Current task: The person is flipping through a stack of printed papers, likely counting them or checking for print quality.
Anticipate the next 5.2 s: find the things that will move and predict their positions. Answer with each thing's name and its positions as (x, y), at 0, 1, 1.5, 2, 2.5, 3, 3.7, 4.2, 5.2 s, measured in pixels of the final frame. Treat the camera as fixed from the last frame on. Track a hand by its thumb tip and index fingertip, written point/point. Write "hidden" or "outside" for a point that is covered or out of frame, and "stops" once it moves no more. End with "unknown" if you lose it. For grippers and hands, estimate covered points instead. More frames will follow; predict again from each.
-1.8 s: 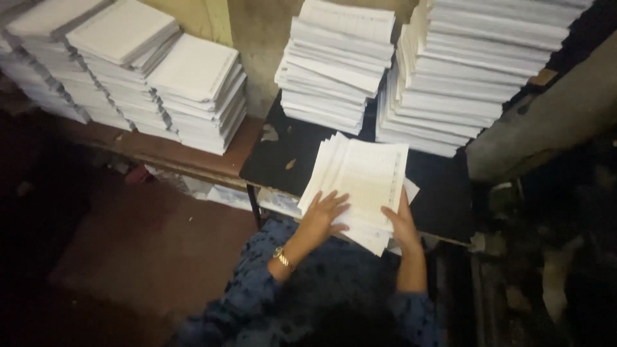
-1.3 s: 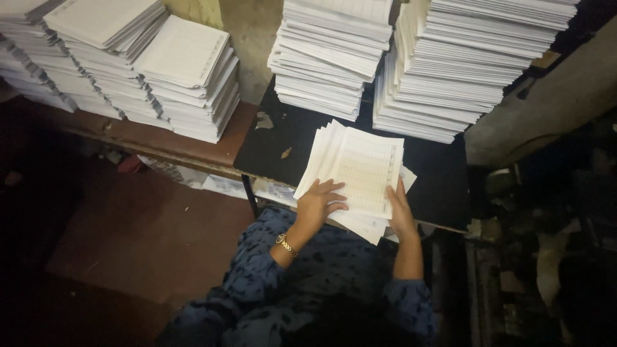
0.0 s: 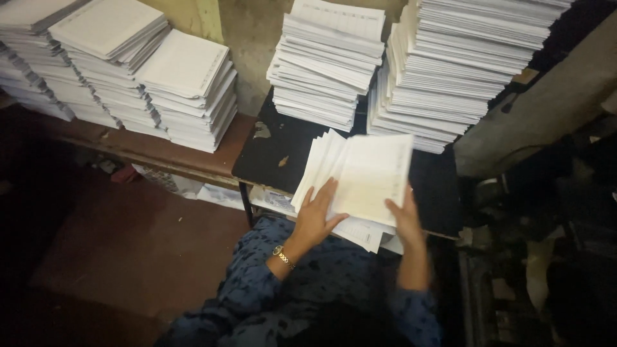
bundle of folded printed sheets: (374, 178) (367, 183) (397, 186) (375, 180) (369, 183) (366, 181) (455, 190) (373, 185) (372, 182)
left hand: (349, 214)/(337, 181) (346, 212)/(345, 205) (313, 194)/(315, 186) (350, 218)/(338, 184) (342, 209)/(338, 199) (338, 217)/(334, 190) (324, 209)/(333, 201) (352, 223)/(353, 200) (336, 209)/(349, 192)
right hand: (384, 199)/(406, 180) (398, 195)/(392, 182) (409, 211)/(431, 190) (392, 200)/(408, 181) (397, 193)/(395, 178) (388, 199)/(396, 182) (460, 211)/(499, 182) (382, 203)/(402, 180) (377, 200)/(403, 178)

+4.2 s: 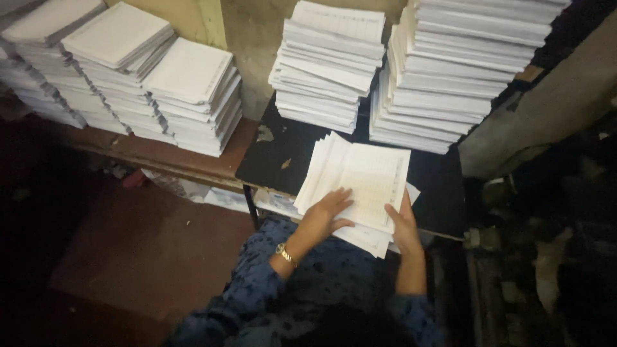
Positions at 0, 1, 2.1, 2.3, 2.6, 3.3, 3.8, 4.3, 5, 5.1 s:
bundle of folded printed sheets: (374, 186) (373, 182) (470, 170) (395, 181) (372, 184) (372, 183) (371, 183) (448, 178) (374, 182) (375, 181)
left hand: (354, 224)/(354, 201) (338, 210)/(350, 193) (335, 214)/(334, 207) (352, 225)/(345, 196) (353, 223)/(353, 204) (346, 207)/(346, 206) (350, 211)/(348, 201) (335, 216)/(351, 198) (351, 218)/(349, 201) (351, 216)/(349, 201)
right hand: (383, 203)/(404, 180) (378, 201)/(404, 179) (462, 211)/(506, 185) (406, 199)/(433, 176) (378, 201)/(398, 177) (380, 203)/(401, 181) (378, 203)/(401, 180) (450, 210)/(485, 175) (381, 198)/(402, 176) (383, 196)/(402, 174)

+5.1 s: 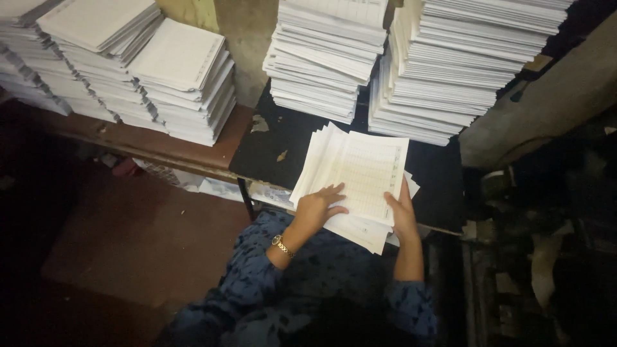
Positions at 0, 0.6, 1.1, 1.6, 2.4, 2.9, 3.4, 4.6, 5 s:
bundle of folded printed sheets: (373, 176) (372, 179) (436, 171) (370, 178) (372, 178) (434, 167) (369, 176) (423, 172) (381, 174)
left hand: (348, 212)/(346, 197) (334, 202)/(336, 176) (336, 215)/(344, 191) (349, 215)/(347, 192) (339, 198)/(341, 187) (347, 214)/(348, 194) (349, 219)/(344, 193) (331, 199)/(344, 180) (356, 221)/(342, 175)
right hand: (381, 193)/(401, 170) (377, 199)/(402, 173) (440, 198)/(478, 170) (379, 197)/(401, 169) (379, 196)/(400, 172) (437, 197)/(471, 172) (379, 194)/(399, 171) (429, 195)/(452, 176) (399, 192)/(416, 174)

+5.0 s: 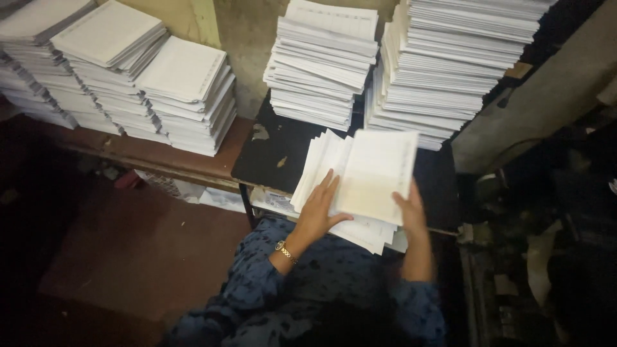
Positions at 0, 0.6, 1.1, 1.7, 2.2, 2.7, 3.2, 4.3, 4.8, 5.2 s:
bundle of folded printed sheets: (377, 176) (367, 179) (368, 179) (424, 167) (371, 175) (374, 173) (373, 174) (456, 157) (428, 155) (453, 153)
left hand: (354, 220)/(339, 177) (349, 222)/(346, 197) (338, 202)/(344, 186) (335, 210)/(347, 190) (349, 213)/(344, 193) (347, 205)/(345, 191) (330, 197)/(324, 176) (337, 203)/(338, 202) (343, 214)/(347, 211) (348, 222)/(340, 210)
right hand: (394, 193)/(410, 176) (393, 186)/(393, 170) (390, 192)/(396, 177) (432, 194)/(458, 171) (382, 194)/(399, 173) (415, 186)/(396, 168) (392, 191)/(399, 177) (448, 192)/(465, 180) (425, 185)/(448, 176) (441, 195)/(471, 184)

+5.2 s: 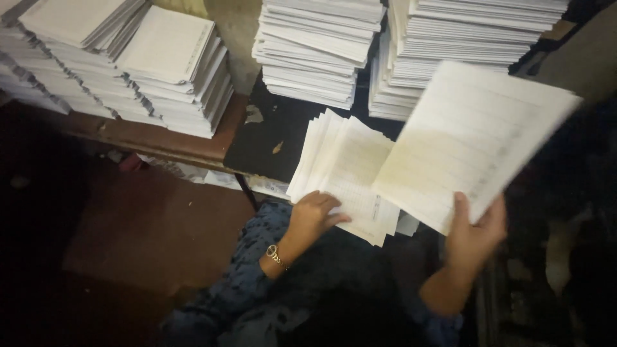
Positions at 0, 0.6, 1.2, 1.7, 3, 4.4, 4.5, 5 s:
bundle of folded printed sheets: (469, 145) (367, 166) (368, 164) (372, 165) (398, 158) (471, 170) (429, 174) hidden
left hand: (348, 218)/(339, 205) (353, 214)/(348, 174) (349, 204)/(347, 179) (307, 186)/(309, 181) (325, 192)/(325, 187) (321, 200)/(327, 198) (319, 200)/(326, 196) (311, 165)/(291, 145)
right hand: (452, 193)/(488, 181) (378, 185)/(392, 170) (400, 183)/(396, 173) (398, 186)/(407, 172) (403, 215)/(411, 190) (475, 210)/(481, 205) (442, 206)/(451, 200) (418, 205)/(419, 224)

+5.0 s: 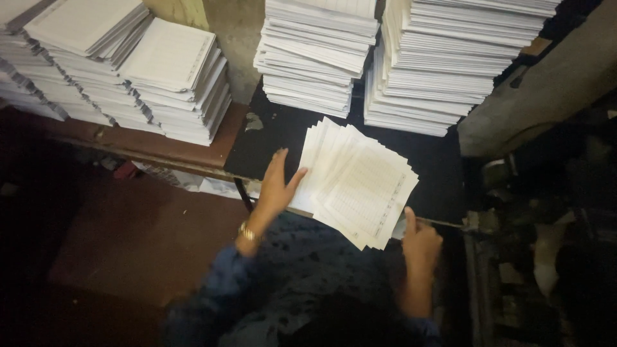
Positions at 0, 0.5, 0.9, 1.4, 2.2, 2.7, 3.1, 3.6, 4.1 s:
fanned stack of printed papers: (355, 181) (353, 184) (351, 199) (369, 172) (367, 133) (363, 131) (364, 139) (357, 133) (328, 122)
left hand: (305, 170)/(285, 151) (334, 167)/(306, 150) (323, 204)/(303, 176) (335, 195)/(306, 139) (344, 136)/(328, 124) (341, 171)/(314, 108) (342, 165)/(328, 123) (338, 170)/(315, 115) (338, 161)/(319, 115)
right hand: (407, 208)/(409, 227) (372, 211)/(380, 215) (367, 226)/(378, 224) (385, 193)/(399, 194) (378, 151)/(395, 146) (394, 158)/(417, 146) (424, 155)/(435, 143) (426, 158)/(435, 135) (317, 159)/(348, 112)

